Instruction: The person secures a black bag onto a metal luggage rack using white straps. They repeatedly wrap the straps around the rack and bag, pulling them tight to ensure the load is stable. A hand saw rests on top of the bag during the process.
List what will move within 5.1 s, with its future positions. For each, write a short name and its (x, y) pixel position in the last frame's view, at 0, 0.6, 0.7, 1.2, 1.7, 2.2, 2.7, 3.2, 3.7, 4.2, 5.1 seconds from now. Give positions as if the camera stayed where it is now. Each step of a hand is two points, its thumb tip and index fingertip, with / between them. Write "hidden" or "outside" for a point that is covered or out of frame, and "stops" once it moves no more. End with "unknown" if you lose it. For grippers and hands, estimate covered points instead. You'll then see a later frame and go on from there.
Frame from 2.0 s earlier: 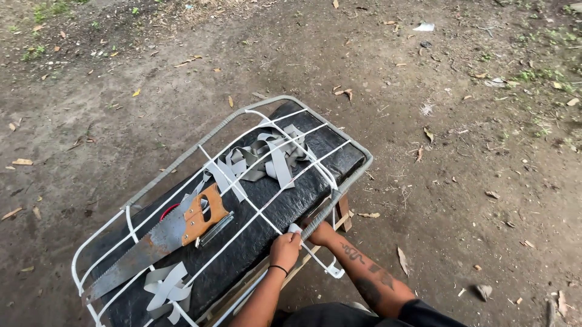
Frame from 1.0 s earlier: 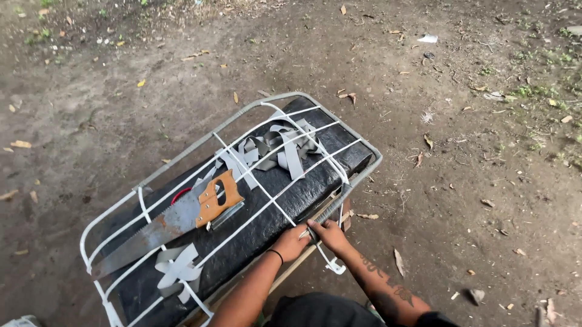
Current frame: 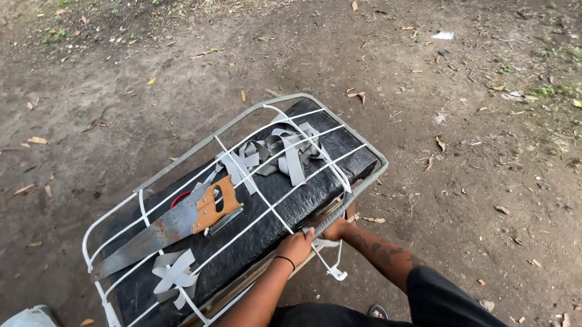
gray strap: (320, 241) (299, 229) (300, 226) (317, 246) (308, 242) (305, 245) (306, 237) (296, 232) (298, 232) (301, 222) (303, 260)
left hand: (311, 227)/(309, 240) (301, 230)/(301, 241) (303, 232)/(302, 242) (303, 245)/(305, 235) (303, 246)/(306, 235) (302, 250)/(296, 239) (307, 231)/(305, 250) (303, 232)/(301, 240) (303, 239)/(300, 246) (305, 253)/(303, 239) (302, 253)/(303, 237)
right hand: (309, 232)/(318, 231) (311, 243)/(318, 247) (313, 248)/(320, 253) (323, 241)/(317, 252) (305, 238)/(315, 253) (308, 244)/(320, 254) (304, 236)/(306, 233) (297, 232)/(299, 236) (320, 243)/(321, 243) (308, 234)/(306, 245) (308, 269)/(306, 281)

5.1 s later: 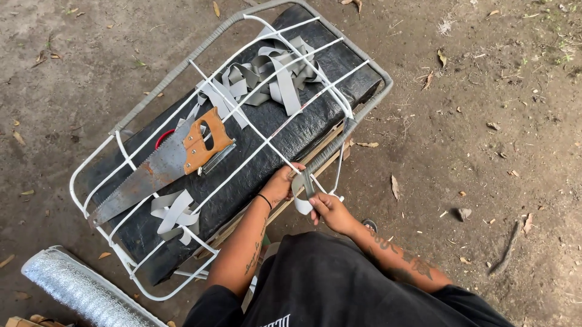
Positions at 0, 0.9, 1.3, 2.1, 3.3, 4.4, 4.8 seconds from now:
gray strap: (305, 189) (303, 176) (303, 174) (287, 172) (309, 182) (304, 178) (282, 171)
left hand: (303, 182)/(303, 166) (301, 163)/(304, 189) (299, 165)/(303, 183) (293, 176)/(290, 188) (294, 173)/(295, 188) (301, 170)/(304, 185) (293, 177)/(289, 182)
right hand: (310, 197)/(309, 208) (297, 184)/(297, 186) (300, 187)/(304, 190) (298, 166)/(292, 189) (315, 190)/(316, 195) (302, 177)/(317, 179) (304, 181)/(313, 186)

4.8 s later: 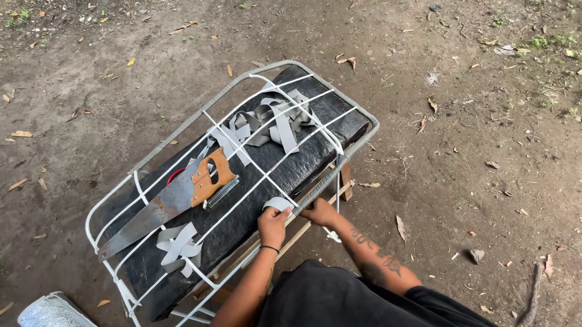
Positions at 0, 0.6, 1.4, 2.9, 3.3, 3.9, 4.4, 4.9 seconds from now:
gray strap: (279, 203) (299, 222) (298, 214) (298, 226) (291, 214) (290, 218) (295, 225) (288, 218)
left hand: (290, 210)/(286, 215) (285, 213)/(285, 215) (294, 206)/(296, 233) (290, 222)/(288, 215) (284, 207)/(289, 229) (292, 222)/(290, 207) (289, 226)/(293, 206) (284, 208)/(290, 235)
right hand: (300, 212)/(308, 218) (297, 213)/(300, 224) (290, 218)/(296, 229) (300, 234)/(305, 244) (286, 214)/(285, 221) (290, 197)/(298, 226) (293, 226)/(302, 237) (280, 214)/(282, 221)

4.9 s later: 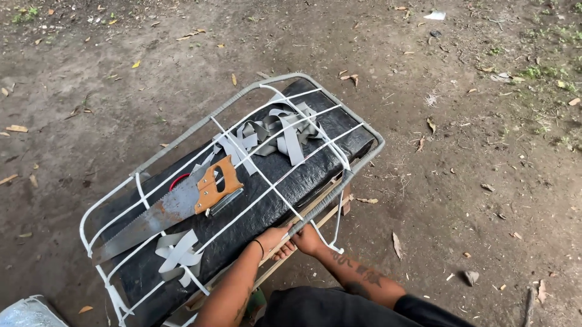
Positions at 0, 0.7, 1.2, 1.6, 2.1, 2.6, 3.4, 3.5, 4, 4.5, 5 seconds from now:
long gray strap: hidden hidden hidden hidden hidden (276, 133) (424, 182) (426, 195) (434, 249) (333, 250) (306, 256)
left hand: (290, 221)/(294, 250) (285, 230)/(287, 242) (286, 245)/(289, 231) (292, 231)/(294, 242) (297, 239)/(288, 236) (296, 238)/(285, 237) (295, 238)/(285, 244) (294, 237)/(284, 245) (295, 238)/(285, 244) (294, 235)/(287, 228) (295, 235)/(294, 231)
right hand: (285, 228)/(286, 235) (276, 227)/(293, 244) (287, 234)/(292, 243) (287, 238)/(295, 246) (298, 190)/(298, 191) (282, 140)/(281, 135) (538, 177)/(498, 173) unknown

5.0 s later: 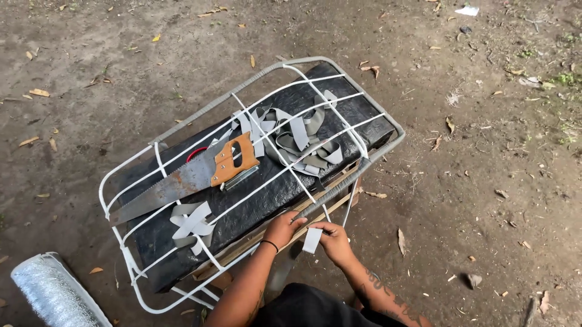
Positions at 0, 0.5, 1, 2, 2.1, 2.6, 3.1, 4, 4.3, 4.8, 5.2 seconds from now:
long gray strap: (312, 239) (301, 228) (298, 225) (310, 222) (313, 230) (293, 224) (295, 210) (303, 236) (295, 219) (300, 235) (304, 237)
left hand: (303, 218)/(301, 214) (293, 220)/(291, 215) (293, 223)/(294, 215) (304, 222)/(296, 225) (307, 227)/(297, 228) (304, 206)/(301, 225) (307, 222)/(300, 231) (293, 211)/(290, 231) (297, 208)/(298, 232) (300, 220)/(302, 218) (341, 301)/(336, 296)
right hand: (309, 234)/(309, 227) (298, 213)/(295, 227) (299, 213)/(299, 228) (317, 224)/(323, 234) (313, 225)/(319, 234) (299, 207)/(295, 206) (309, 197)/(292, 225) (302, 231)/(305, 243) (289, 212)/(286, 217) (306, 198)/(290, 226) (293, 213)/(290, 230)

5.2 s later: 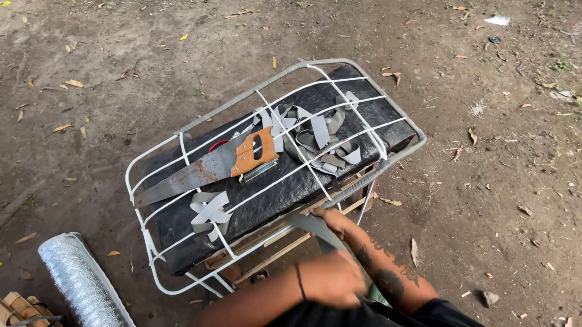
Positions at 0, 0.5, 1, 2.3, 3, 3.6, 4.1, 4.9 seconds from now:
long gray strap: (320, 232) (309, 228) (306, 219) (319, 228) (321, 246) (299, 207) (330, 246) (309, 244)
left hand: (355, 296)/(350, 292) (306, 209)/(298, 231) (304, 220)/(291, 225) (340, 257)/(334, 258) (302, 211)/(295, 227) (305, 207)/(304, 219) (357, 302)/(349, 300) (301, 203)/(295, 234)
right hand: (310, 208)/(306, 225) (310, 220)/(318, 232) (308, 220)/(314, 227) (308, 205)/(308, 222) (312, 230)/(315, 241) (305, 226)/(306, 230) (309, 221)/(308, 223) (295, 216)/(301, 219)

